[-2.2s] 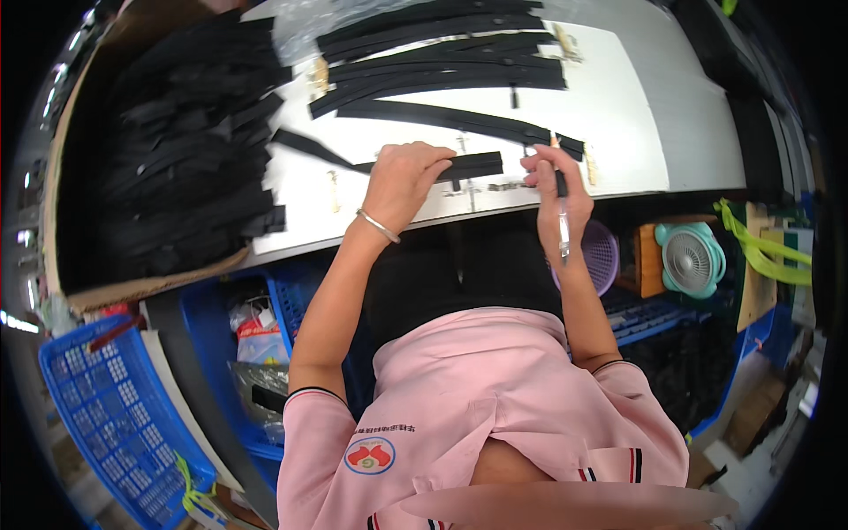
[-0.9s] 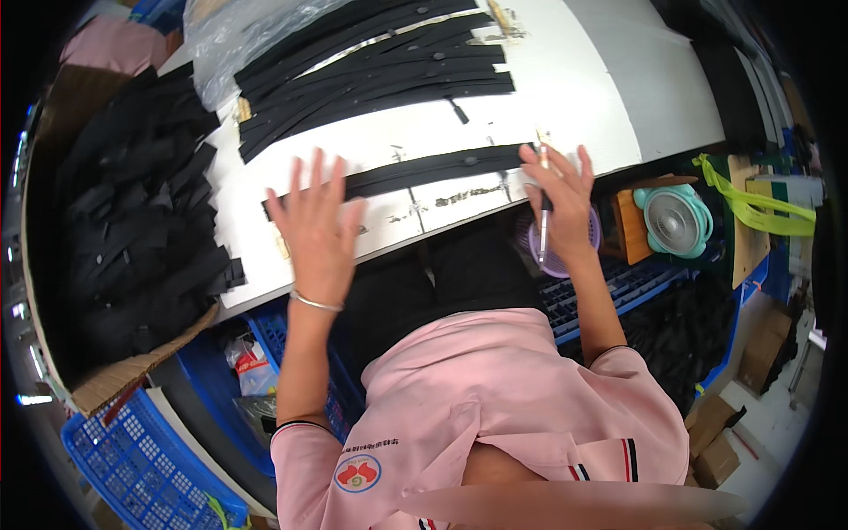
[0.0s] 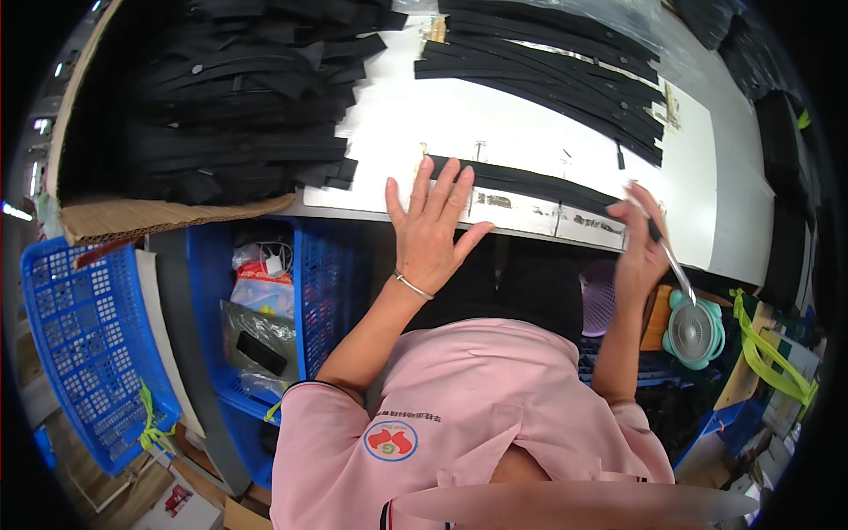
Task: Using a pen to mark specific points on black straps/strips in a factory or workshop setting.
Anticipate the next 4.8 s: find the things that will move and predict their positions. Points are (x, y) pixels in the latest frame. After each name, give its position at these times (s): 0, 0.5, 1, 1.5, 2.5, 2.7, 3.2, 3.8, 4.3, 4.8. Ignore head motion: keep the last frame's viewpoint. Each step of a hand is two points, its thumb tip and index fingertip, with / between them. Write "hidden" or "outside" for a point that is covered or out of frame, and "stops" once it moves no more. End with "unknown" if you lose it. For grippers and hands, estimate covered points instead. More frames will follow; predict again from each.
pen with black grip and clear barrel: (659, 241) (538, 158) (527, 163) (519, 162) (603, 181) (610, 186) (604, 201) (664, 267) (663, 215) (647, 212)
black zipper strip: (537, 185) (553, 188) (556, 191) (549, 189) (540, 189) (539, 190) (539, 187) (532, 184) (540, 189) (528, 187)
left hand: (486, 228)/(468, 172) (489, 228)/(464, 172) (487, 228)/(464, 172) (483, 226)/(460, 173) (536, 214)/(538, 187) (540, 197)/(543, 190) (540, 198)/(542, 191) (530, 193)/(534, 185) (556, 201)/(563, 189) (606, 210)/(612, 203)
right hand: (629, 208)/(622, 192) (494, 158)/(498, 174) (486, 162)/(496, 177) (482, 179)/(489, 185) (566, 173)/(566, 178) (570, 174)/(569, 181) (572, 197)/(571, 202) (643, 235)/(638, 229) (640, 197)/(635, 199) (623, 198)/(622, 203)

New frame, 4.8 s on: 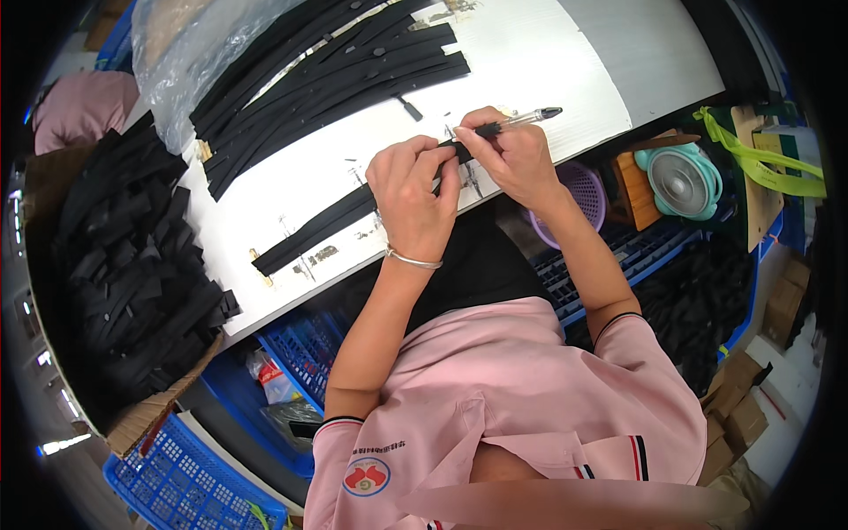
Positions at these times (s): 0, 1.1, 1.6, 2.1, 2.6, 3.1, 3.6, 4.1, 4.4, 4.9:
pen with black grip and clear barrel: (504, 126) (547, 122) (534, 116) (463, 163) (405, 131) (340, 187) (499, 155) (547, 157) (552, 164) (547, 167)
black zipper strip: (371, 196) (359, 144) (360, 141) (361, 139) (328, 99) stops
black zipper strip: hidden hidden hidden hidden (209, 247) (218, 239) (345, 170) (385, 176) (385, 184) (403, 172)
left hand: (450, 163)/(449, 153) (399, 147)/(398, 107) (124, 272)/(105, 279) (145, 271)/(125, 271) (183, 258)/(160, 250) (232, 250)/(208, 237) (266, 259)/(259, 250) (358, 254)/(323, 220) (354, 258)/(311, 225) (318, 269)/(267, 248)
right hand: (461, 136)/(469, 138) (501, 119)/(497, 123) (490, 118)/(486, 117) (443, 135)/(403, 122) (394, 120)/(365, 99) (340, 162)/(310, 165) (495, 121)/(472, 121) (544, 121)/(524, 118) (556, 128)/(533, 122) (551, 129)/(529, 121)

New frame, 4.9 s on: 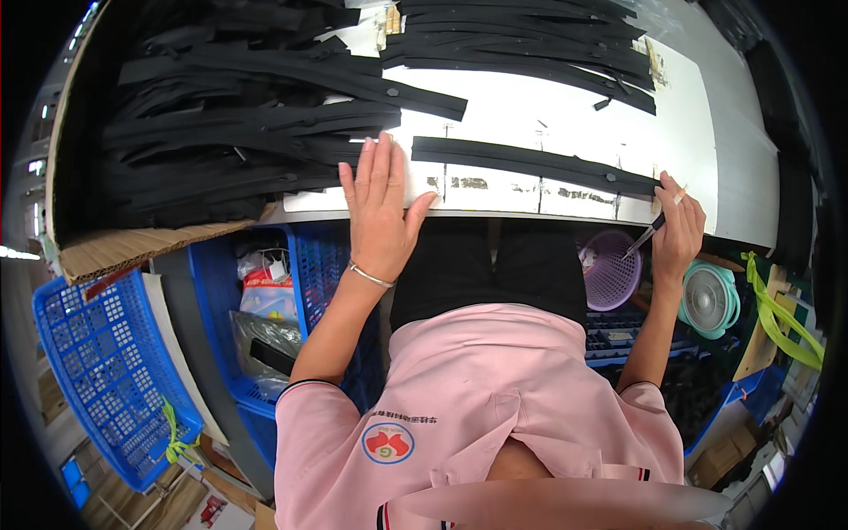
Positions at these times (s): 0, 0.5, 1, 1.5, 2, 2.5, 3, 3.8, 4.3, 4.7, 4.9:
pen with black grip and clear barrel: (655, 227) (647, 226) (624, 232) (630, 231) (652, 230) (513, 147) (505, 150) (568, 160) (592, 160) (588, 159) (592, 164)
black zipper strip: (543, 163) (537, 166) (528, 166) (531, 164) (530, 162) (532, 162) (530, 162) (522, 163) (526, 162) (530, 163) (534, 165)
left hand: (430, 197)/(398, 146) (456, 210)/(443, 157) (432, 206)/(421, 159) (429, 206)/(417, 159) (447, 207)/(433, 161) (459, 207)/(439, 159) (460, 208)/(441, 158) (454, 209)/(436, 162) (451, 208)/(433, 161) (517, 203)/(515, 164) (528, 175)/(531, 165)
right hand: (671, 202)/(661, 187) (664, 203)/(651, 188) (636, 209)/(636, 197) (628, 204)/(646, 183) (646, 199)/(652, 176) (464, 147)/(464, 145) (459, 149)/(462, 143) (521, 150)/(521, 152) (553, 146)/(552, 151) stops

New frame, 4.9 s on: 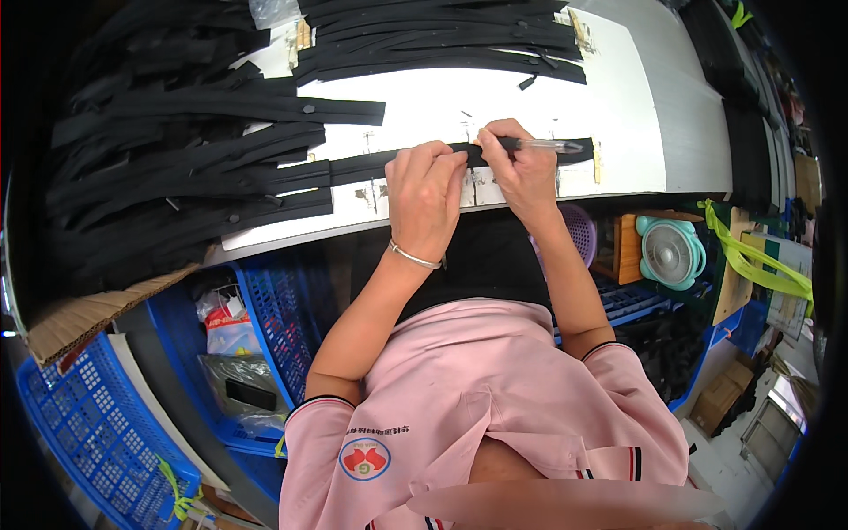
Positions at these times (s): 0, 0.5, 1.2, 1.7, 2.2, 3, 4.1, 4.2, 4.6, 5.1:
pen with black grip and clear barrel: (526, 144) (508, 143) (601, 140) (590, 144) (591, 147) (548, 68) (529, 185) (552, 186) (571, 196) (603, 188)
black zipper strip: (465, 156) (461, 154) (460, 156) (459, 160) (463, 154) (433, 4) (459, 23) stops
black zipper strip: (215, 187) (215, 187) (215, 187) (215, 187) (215, 187) (210, 185) (444, 140) (460, 143) (465, 149) (447, 155)
left hand: (460, 167)/(462, 156) (459, 167)/(460, 161) (514, 165)/(519, 152) (533, 159)/(540, 150) (538, 159)/(544, 150) (294, 196)/(306, 161) (378, 193)/(364, 154) (395, 200)/(378, 156) (395, 210)/(374, 164) (376, 208)/(359, 169)
right hand: (481, 136)/(484, 139) (477, 152)/(482, 162) (568, 131)/(560, 142) (558, 134)/(558, 142) (562, 145)/(560, 155) (533, 49)/(550, 48) (515, 168)/(522, 149) (536, 167)/(544, 145) (560, 175)/(567, 155) (585, 160)/(594, 141)

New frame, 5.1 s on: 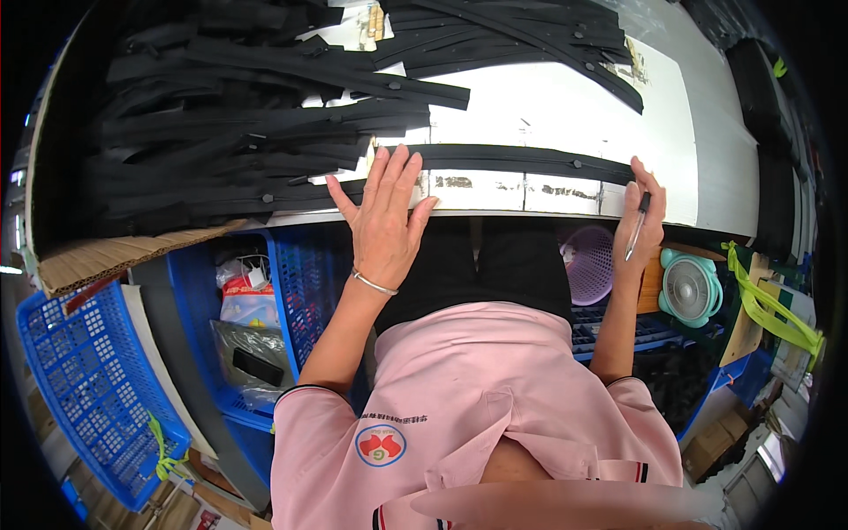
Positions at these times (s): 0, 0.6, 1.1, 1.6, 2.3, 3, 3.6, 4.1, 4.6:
pen with black grip and clear barrel: (640, 215) (493, 143) (496, 143) (508, 147) (571, 151) (566, 152) (661, 171) (643, 167) (642, 172)
black zipper strip: (510, 158) (504, 159) (510, 159) (514, 159) (519, 159) (527, 159) (535, 157) (539, 163) (537, 165)
right hand: (627, 185)/(637, 169) (445, 144)/(446, 142) (447, 147)/(455, 158) (453, 162)/(459, 170) (532, 141)/(537, 149) (528, 152)/(536, 167) (625, 155)/(616, 160) (612, 152)/(606, 155) (610, 160)/(605, 167)

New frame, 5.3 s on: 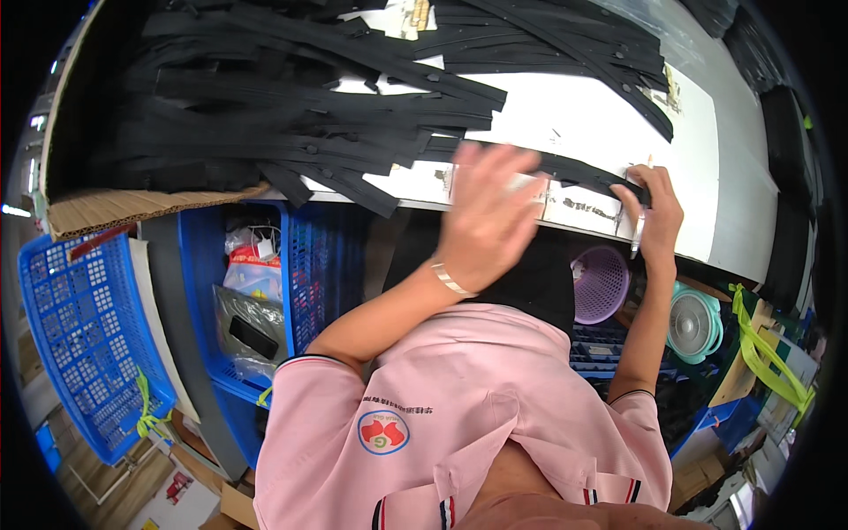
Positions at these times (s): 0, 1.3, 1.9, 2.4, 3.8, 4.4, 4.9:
pen with black grip and clear barrel: (641, 212) (601, 130) (469, 204) (597, 222) (555, 162) (517, 153) (510, 151)
black zipper strip: (546, 164) (587, 83) (599, 86) stops
black zipper strip: hidden (325, 145) (341, 136) (483, 146) (535, 165) stops
left hand: (532, 208)/(544, 179) (383, 146)/(387, 119) (389, 139)/(387, 118) (420, 168)/(426, 137) (465, 207)/(447, 149) stops
right hand: (622, 182)/(635, 172) (587, 111)/(585, 95) (463, 176)/(456, 162) (599, 194)/(594, 180) (498, 143)/(494, 140) (474, 142)/(475, 143) (473, 156)/(476, 162)

